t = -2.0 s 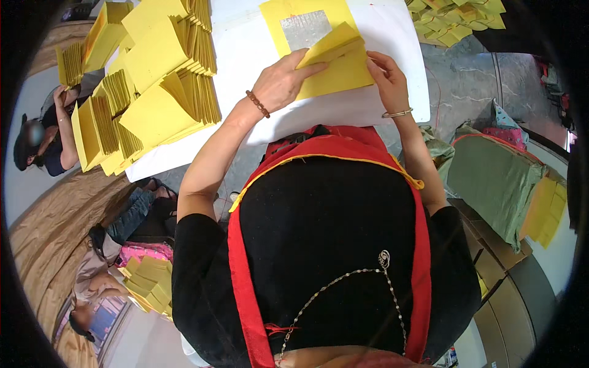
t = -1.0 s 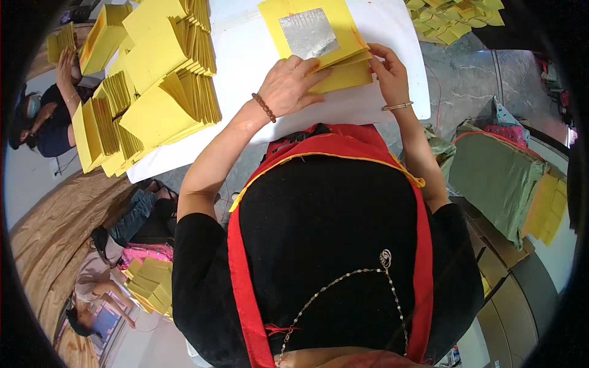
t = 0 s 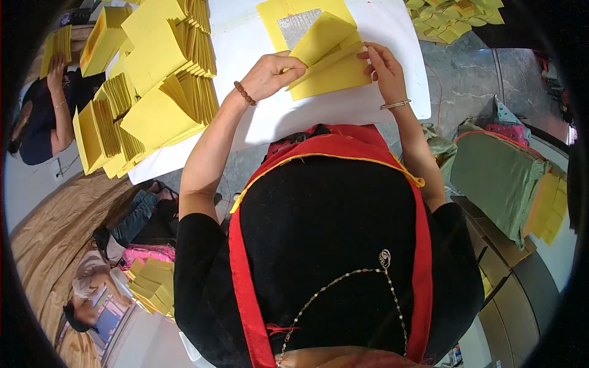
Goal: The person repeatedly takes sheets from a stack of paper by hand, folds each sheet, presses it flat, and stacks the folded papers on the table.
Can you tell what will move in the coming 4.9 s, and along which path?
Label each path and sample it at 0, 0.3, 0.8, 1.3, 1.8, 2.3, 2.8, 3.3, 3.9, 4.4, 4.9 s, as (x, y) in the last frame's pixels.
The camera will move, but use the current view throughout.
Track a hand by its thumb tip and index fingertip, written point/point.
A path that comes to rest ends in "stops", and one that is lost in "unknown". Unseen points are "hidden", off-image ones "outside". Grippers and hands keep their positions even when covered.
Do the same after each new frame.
yellow paper sheets with silver foil: (322, 51) (321, 50) (322, 50) (321, 45) (313, 42) (310, 32) (302, 37) (303, 35) (303, 31) (330, 25) (326, 64)
left hand: (300, 71)/(302, 71) (299, 75)/(301, 75) (304, 78)/(304, 77) (301, 77)/(300, 75) (318, 94)/(329, 75) (275, 14)/outside (244, 37)/(241, 23) (255, 40)/(238, 19) (248, 41)/(245, 28) (305, 71)/(318, 49) (296, 90)/(315, 77)

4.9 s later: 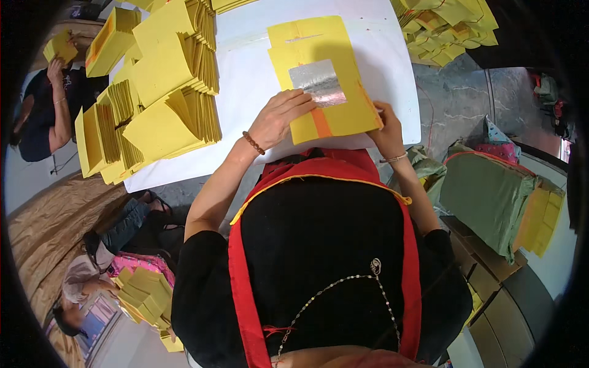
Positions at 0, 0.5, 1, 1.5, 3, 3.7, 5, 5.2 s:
yellow paper sheets with silver foil: (324, 90) (320, 94) (317, 80) (317, 81) (315, 78) (313, 76) (320, 79) (317, 80)
left hand: (294, 114)/(313, 103) (292, 113)/(295, 104) (289, 91)/(290, 91) (287, 91)/(274, 77) (293, 92)/(289, 78) (337, 131)/(340, 97) (319, 83)/(303, 52) (328, 86)/(315, 58)
right hand: (361, 124)/(369, 104) (354, 111)/(350, 101) (349, 90)/(350, 93) (349, 88)/(352, 87) (347, 82)/(348, 75) (347, 82)/(347, 75) (307, 95)/(307, 72) (311, 93)/(311, 67)

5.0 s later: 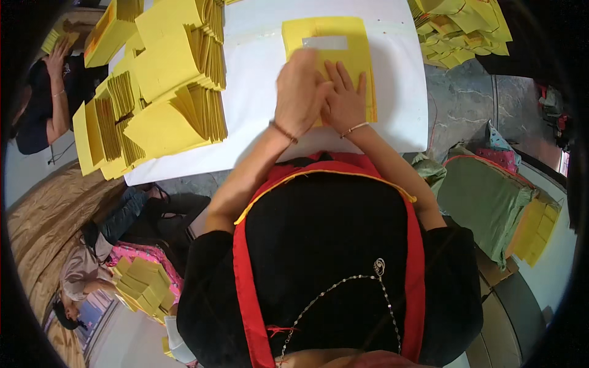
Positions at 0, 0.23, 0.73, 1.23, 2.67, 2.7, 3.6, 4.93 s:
yellow paper sheets with silver foil: (331, 81) (329, 82) (329, 81) (329, 79) outside outside outside hidden
yellow paper sheets with silver foil: (326, 36) (326, 36) (326, 36) (326, 36) (326, 36) (326, 36) (326, 36) (339, 80)
left hand: (331, 86)/(316, 51) (340, 90)/(328, 59) (333, 92)/(328, 63) (306, 94)/(292, 77) outside outside outside (319, 96)/(318, 98)
right hand: (317, 96)/(318, 72) (322, 94)/(323, 67) (331, 77)/(333, 53) (332, 76)/(334, 53) outside outside outside (377, 77)/(364, 67)

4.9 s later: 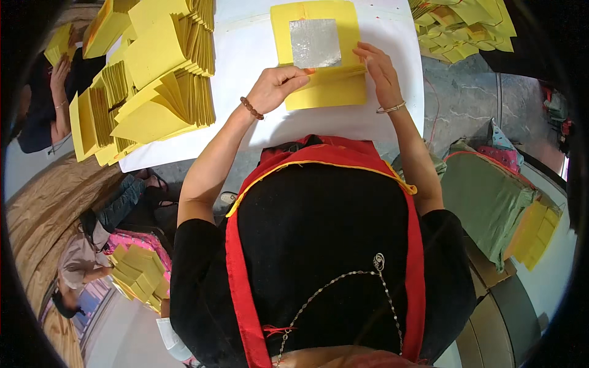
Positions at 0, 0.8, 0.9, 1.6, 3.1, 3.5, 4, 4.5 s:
yellow paper sheets with silver foil: (319, 59) (322, 68) (322, 68) (321, 67) (329, 71) (328, 68) (323, 57) (312, 50)
left hand: (307, 80)/(307, 82) (301, 76)/(302, 82) (300, 76)/(302, 82) (298, 83)/(305, 82) (315, 106)/(331, 72) (313, 95)/(327, 68) (321, 103)/(333, 84) (283, 29)/outside
right hand: (368, 61)/(355, 52) (373, 74)/(371, 61) (372, 75)/(371, 62) (369, 73)/(368, 60) (379, 78)/(372, 70) (378, 75)/(372, 67) (358, 59)/(356, 49) (366, 49)/(350, 23)

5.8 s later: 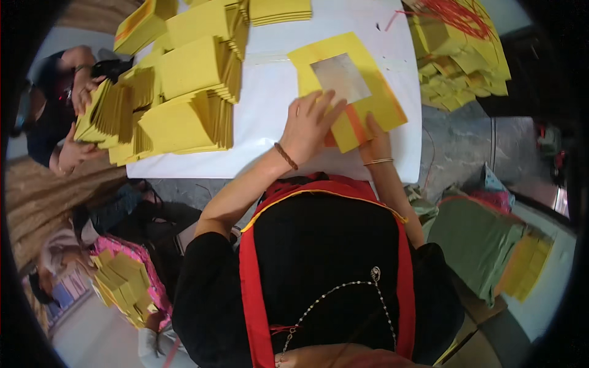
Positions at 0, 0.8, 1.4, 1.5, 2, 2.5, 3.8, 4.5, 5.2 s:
yellow paper sheets with silver foil: (348, 87) (346, 114) (349, 94) (347, 94) (348, 88) (347, 89) (343, 93) (345, 91) outside
left hand: (324, 127)/(342, 103) (311, 138)/(321, 127) (316, 103)/(309, 107) (315, 101)/(307, 109) (315, 96)/(307, 84) (352, 136)/(365, 113) (328, 116)/(344, 94) (339, 124)/(344, 105) outside
right hand: (372, 113)/(368, 106) (371, 138)/(366, 129) (370, 116)/(369, 123) (370, 115)/(370, 125) (370, 110)/(373, 123) (370, 111)/(373, 121) (338, 118)/(347, 94) (371, 112)/(373, 105) (380, 92)/(378, 83)

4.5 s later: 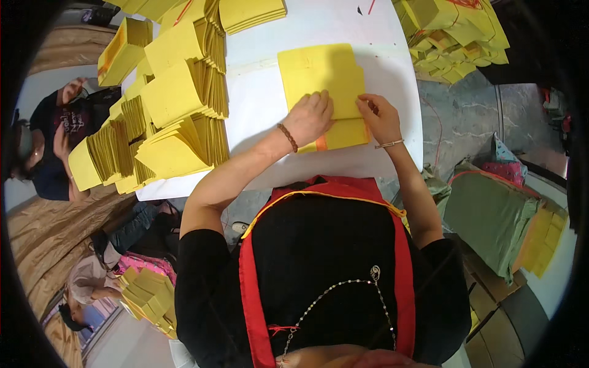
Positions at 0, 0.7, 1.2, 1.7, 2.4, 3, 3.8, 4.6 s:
yellow paper sheets with silver foil: (325, 94) outside (246, 1) (247, 4) (248, 5) (251, 2) (247, 2) (242, 5)
left hand: (329, 122)/(331, 102) (241, 4)/outside (245, 17)/(252, 2) (257, 24)/(258, 9) (257, 17)/(256, 8) (246, 29)/(261, 10) (253, 25)/(260, 6) (334, 151)/(342, 127)
right hand: (360, 105)/(362, 97) (367, 82)/(364, 73) (323, 29)/(318, 23) (275, 25)/(270, 9) (279, 31)/(267, 18) (274, 15)/(271, 12) (277, 8)/(272, 1) (353, 110)/(351, 96)

